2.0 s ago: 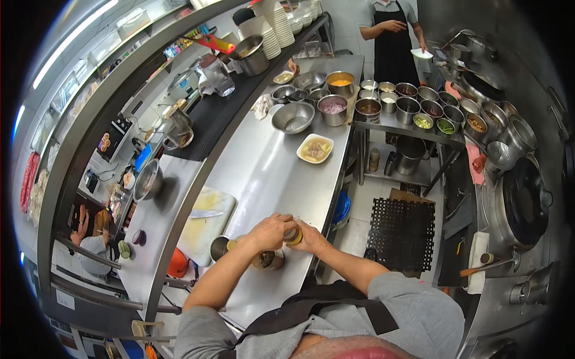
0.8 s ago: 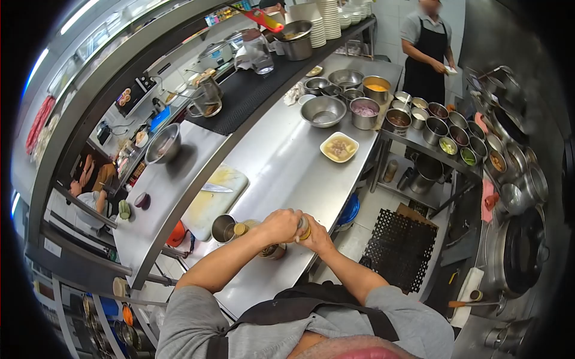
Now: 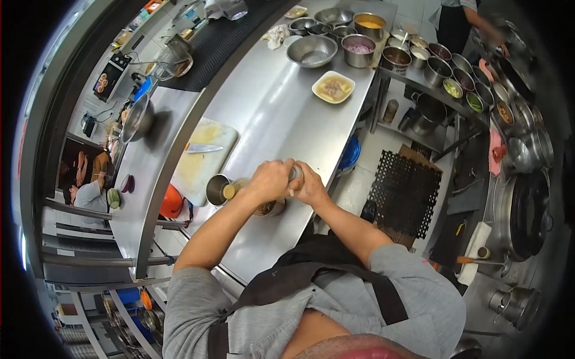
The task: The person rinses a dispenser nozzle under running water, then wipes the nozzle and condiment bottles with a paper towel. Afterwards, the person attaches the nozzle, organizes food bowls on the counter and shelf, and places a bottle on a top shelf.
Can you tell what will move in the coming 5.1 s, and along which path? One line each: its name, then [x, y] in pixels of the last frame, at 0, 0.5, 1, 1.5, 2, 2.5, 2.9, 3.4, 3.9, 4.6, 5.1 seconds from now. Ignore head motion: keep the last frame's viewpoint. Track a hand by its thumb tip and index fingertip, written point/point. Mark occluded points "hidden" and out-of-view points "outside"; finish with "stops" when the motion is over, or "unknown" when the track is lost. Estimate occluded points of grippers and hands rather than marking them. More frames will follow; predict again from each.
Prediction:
squeeze bottle with yellow bands: [295, 180] [299, 176] [412, 103] [424, 60] [423, 68] [423, 68] [423, 68] [423, 68] [423, 68] hidden hidden
translucent white nozzle cap: [294, 172] [300, 168] [417, 88] [427, 51] [427, 55] [427, 55] [427, 55] [427, 55] hidden hidden hidden
white square bowl of soup: [333, 87] [333, 87] [333, 87] [333, 87] [333, 87] [333, 87] [334, 88] [353, 103] [371, 159] [352, 203] [333, 191]
left hand: [299, 181]/[290, 166] [297, 178]/[294, 154] [347, 204]/[344, 194] [358, 149]/[351, 146] [312, 94]/[309, 101] [312, 89]/[312, 92] [313, 90]/[314, 93] [330, 105]/[332, 108] [346, 162]/[348, 161] [331, 209]/[332, 206] [304, 217]/[297, 213]
right hand: [285, 186]/[296, 162] [293, 184]/[304, 158] [403, 96]/[419, 87] [417, 53]/[431, 53] [401, 82]/[403, 82] [351, 85]/[349, 91] [353, 86]/[351, 92] [375, 104]/[371, 109] [395, 162]/[392, 167] [370, 201]/[368, 204] [346, 190]/[347, 193]

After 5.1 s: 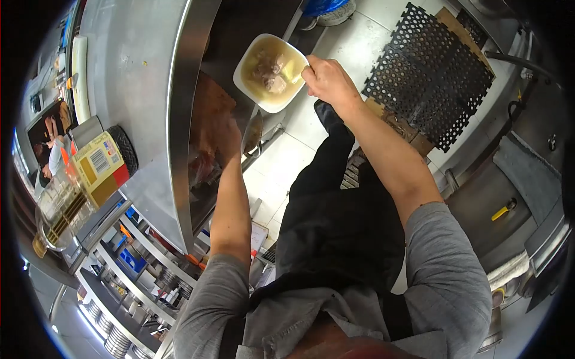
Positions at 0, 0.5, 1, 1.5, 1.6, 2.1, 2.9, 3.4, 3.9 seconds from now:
white square bowl of soup: [271, 73] [248, 62] [238, 47] stops
beige ceramic lid: hidden hidden hidden hidden hidden [150, 76] [337, 149] [425, 132] [303, 73]
left hand: [232, 117]/[223, 109] [255, 101]/[231, 96] unknown
right hand: [306, 68]/[310, 73] [279, 55]/[282, 59] [259, 37]/[265, 39] [340, 88]/[333, 80] [374, 149]/[375, 143] [385, 189]/[387, 182] [363, 134]/[373, 102] [422, 137]/[425, 148] [388, 186]/[397, 175]

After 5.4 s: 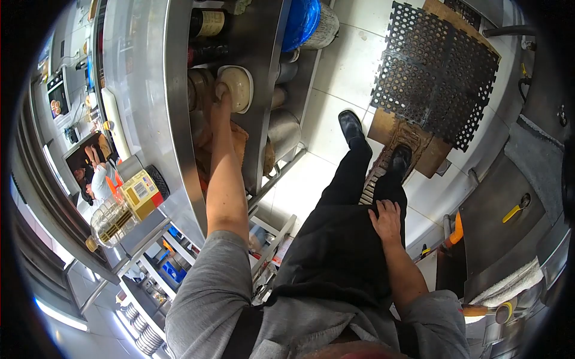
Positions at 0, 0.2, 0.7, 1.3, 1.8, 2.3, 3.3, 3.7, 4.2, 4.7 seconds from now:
white square bowl of soup: [237, 90] [237, 90] [234, 86] [231, 80] [234, 79] hidden hidden hidden hidden hidden
large oil bottle with yellow label: [128, 207] [128, 207] [128, 207] [128, 207] [128, 207] [128, 207] [169, 269] [194, 288] [187, 281] [189, 277]
left hand: [224, 95]/[212, 90] [235, 120]/[232, 113] [236, 108]/[242, 103] [238, 103]/[243, 98] [303, 251]/[307, 239] [176, 263]/[178, 247] [168, 290]/[167, 280] [186, 302]/[187, 296] [186, 292]/[187, 287] [186, 285]/[188, 280]

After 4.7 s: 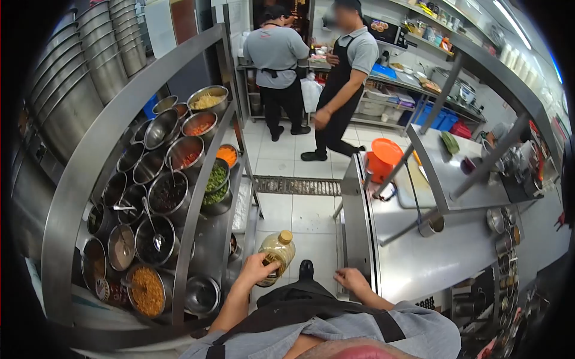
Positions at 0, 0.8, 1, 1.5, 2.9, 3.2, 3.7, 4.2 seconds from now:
large oil bottle with yellow label: [274, 257] [286, 149] [287, 136] [325, 88] [431, 73] [439, 58] [436, 28] [441, 11]
left hand: [279, 264]/[274, 259] [289, 147]/[285, 148] [291, 132]/[288, 134] [326, 86]/[324, 87] [424, 69]/[429, 73] [438, 62]/[438, 59] [440, 40]/[437, 32] [445, 19]/[438, 11]
right hand: [335, 277]/[338, 272] [319, 161]/[321, 160] [319, 146]/[321, 147] [337, 115]/[338, 120] [428, 98]/[430, 100] [420, 142]/[421, 146] [452, 121]/[453, 123] [443, 119]/[444, 122]

